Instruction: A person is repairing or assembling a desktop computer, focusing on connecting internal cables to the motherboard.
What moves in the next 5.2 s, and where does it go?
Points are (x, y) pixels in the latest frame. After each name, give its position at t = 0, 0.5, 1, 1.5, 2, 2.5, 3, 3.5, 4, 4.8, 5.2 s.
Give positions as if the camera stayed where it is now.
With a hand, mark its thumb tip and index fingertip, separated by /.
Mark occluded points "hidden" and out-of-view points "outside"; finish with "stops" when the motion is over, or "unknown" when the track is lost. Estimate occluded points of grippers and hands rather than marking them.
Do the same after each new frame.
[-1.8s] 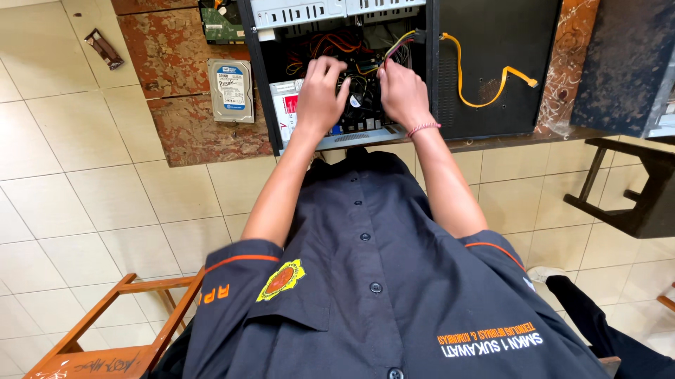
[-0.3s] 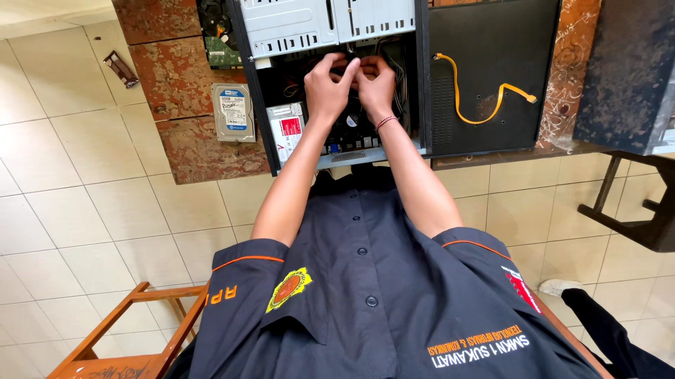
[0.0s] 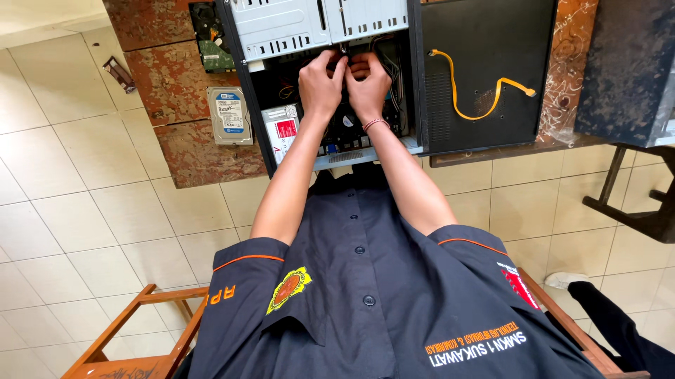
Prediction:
black SATA data cable: (345, 55) (348, 54) (349, 53) (351, 56) (368, 90) (422, 90) (355, 105) (346, 109) (348, 88) (356, 84) (355, 83)
left hand: (345, 57)/(339, 55) (348, 57)/(339, 55) (350, 55)/(342, 55) (350, 57)/(343, 58) (340, 71)/(345, 61) (334, 75)/(340, 70) (347, 109)/(353, 104) (339, 99)/(340, 102) (324, 97)/(328, 83) stops
right hand: (345, 61)/(351, 63) (352, 61)/(357, 64) (353, 59)/(358, 66) (354, 65)/(359, 71) (372, 87)/(374, 80) (432, 84)/(433, 72) (355, 113)/(359, 107) (369, 106)/(366, 106) (399, 91)/(391, 75) (392, 79)/(389, 72) (394, 79)/(388, 73)

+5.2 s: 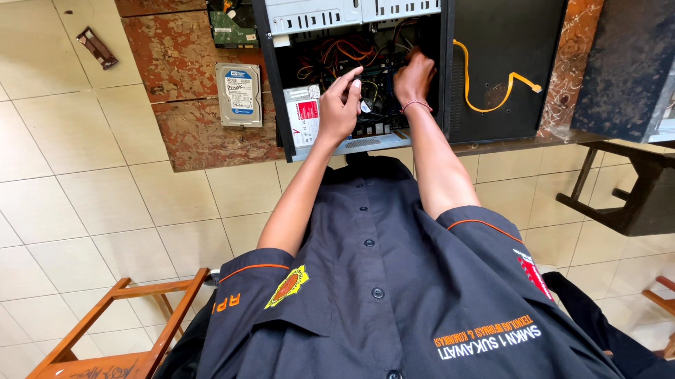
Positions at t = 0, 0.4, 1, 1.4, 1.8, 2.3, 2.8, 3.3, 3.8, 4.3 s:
black SATA data cable: (377, 69) (377, 69) (379, 70) (399, 85) (394, 78) (456, 124) (498, 91) (493, 84) (461, 82) (461, 82)
left hand: (357, 82)/(362, 67) (357, 82)/(362, 66) (362, 83)/(363, 68) (382, 79)/(386, 75) (383, 77)/(397, 76) (450, 92)/(456, 77) (435, 115)/(437, 109) (435, 118)/(437, 116) (386, 118)/(388, 117) (347, 116)/(352, 113)
right hand: (412, 68)/(407, 63) (410, 69)/(407, 62) (409, 71)/(402, 63) (412, 83)/(408, 76) (416, 116)/(425, 96) (507, 121)/(501, 115) (514, 101)/(508, 100) (519, 95)/(514, 105) (525, 98)/(527, 97) (367, 47)/(374, 46)

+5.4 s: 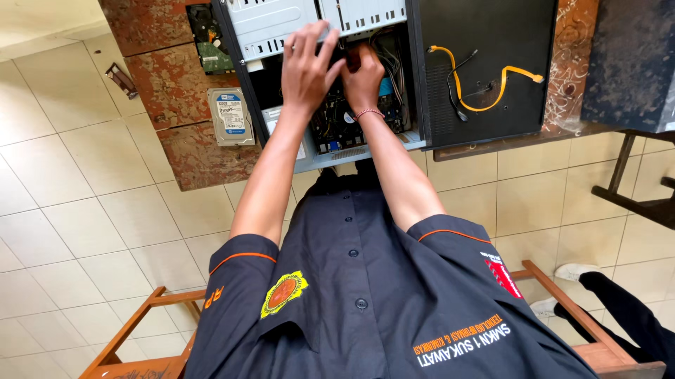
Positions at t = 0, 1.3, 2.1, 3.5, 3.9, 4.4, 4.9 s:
multicolored power cable bundle with black connectors: (344, 61) (343, 64) (337, 90) (334, 102) (297, 82) (291, 81) (337, 135)
left hand: (345, 60)/(334, 27) (349, 44)/(349, 10) (312, 94)/(313, 79) (334, 143)/(333, 144) (274, 110)/(276, 110) (263, 104)/(265, 108) (303, 127)/(306, 130)
right hand: (344, 61)/(351, 59) (351, 60)/(356, 62) (348, 100)/(359, 90) (358, 114)/(356, 95) (342, 97)/(334, 84) (312, 83)/(314, 79) (354, 127)/(355, 127)

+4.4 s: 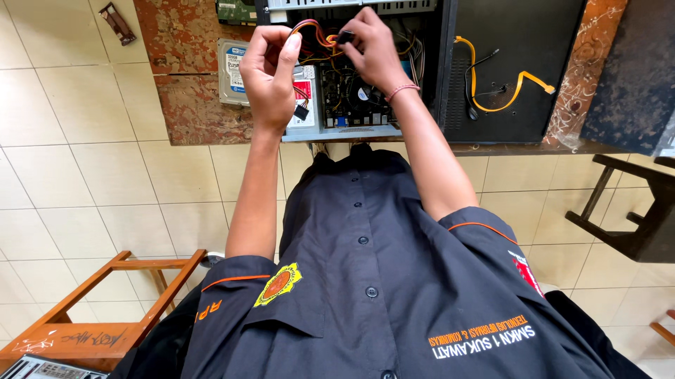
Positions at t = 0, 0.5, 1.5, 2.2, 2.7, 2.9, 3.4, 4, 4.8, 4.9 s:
multicolored power cable bundle with black connectors: (316, 34) (352, 102) (346, 106) (332, 96) (350, 88) (371, 89) (398, 68) (386, 64) (376, 56) (376, 56)
left hand: (295, 37)/(296, 44) (325, 81)/(328, 84) (363, 115)/(354, 115) (337, 117)/(330, 118) (377, 101)/(367, 110) (403, 97)/(391, 87) (392, 73)/(393, 53) (298, 63)/(302, 49) (281, 70)/(289, 63) (283, 71)/(291, 65)
right hand: (337, 41)/(340, 37) (373, 95)/(375, 95) (396, 55)/(389, 50) (389, 62)/(386, 58) (366, 58)/(370, 63) (364, 69)/(356, 78) (392, 65)/(385, 59) (402, 56)/(390, 60) (342, 117)/(332, 113) (341, 122)/(335, 112)

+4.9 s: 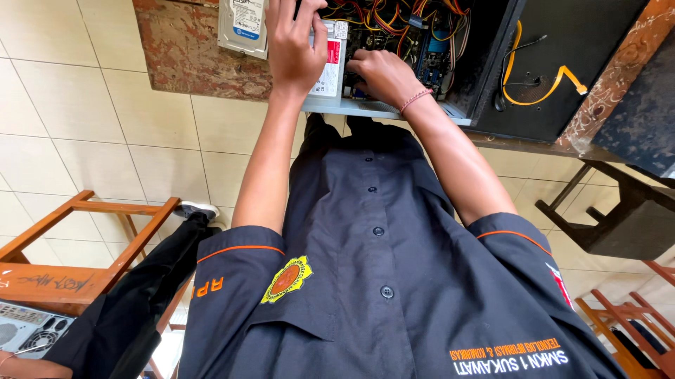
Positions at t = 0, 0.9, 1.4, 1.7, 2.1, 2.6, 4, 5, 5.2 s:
left hand: (311, 12)/(323, 7) (331, 45)/(334, 20) (331, 45)/(333, 19) (332, 43)/(334, 19) (333, 42)/(333, 19) (330, 39)/(332, 19) (330, 40)/(338, 20) (400, 87)/(398, 84) (403, 83)/(401, 81)
right hand: (360, 85)/(356, 72) (352, 76)/(358, 77) (353, 78)/(360, 73) (355, 69)/(360, 72) (359, 67)/(360, 73) (359, 68)/(363, 75) (410, 76)/(406, 67) (368, 53)/(351, 47) (367, 30)/(363, 36)

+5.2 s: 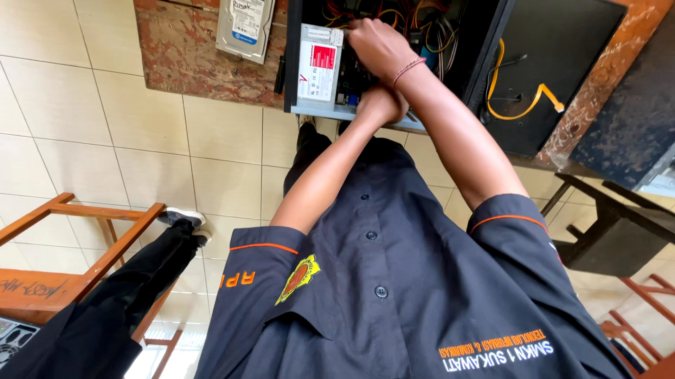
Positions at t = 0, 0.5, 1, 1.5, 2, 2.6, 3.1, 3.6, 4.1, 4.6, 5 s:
yellow-black power cable with white plug: (348, 29) (346, 22) (346, 24) (345, 26) (386, 37) (420, 56) (427, 47) (402, 26) outside (342, 4) hidden
left hand: (398, 90)/(395, 89) (401, 90)/(396, 90) (403, 92)/(396, 94) (409, 93)/(398, 94) (406, 88)/(397, 90) (396, 92)/(394, 96) (391, 78)/(373, 49) (394, 69)/(393, 44) (391, 82)/(378, 66) (390, 81)/(378, 70) (394, 81)/(386, 56)
right hand: (364, 38)/(361, 44) (352, 41)/(357, 37) (370, 34)/(365, 43) (351, 44)/(351, 40) (392, 38)/(386, 34) (427, 54)/(418, 49) (435, 48)/(423, 44) (422, 25)/(398, 15) (349, 33)/(349, 6) (347, 11)/(349, 6) (395, 4)/(389, 9)

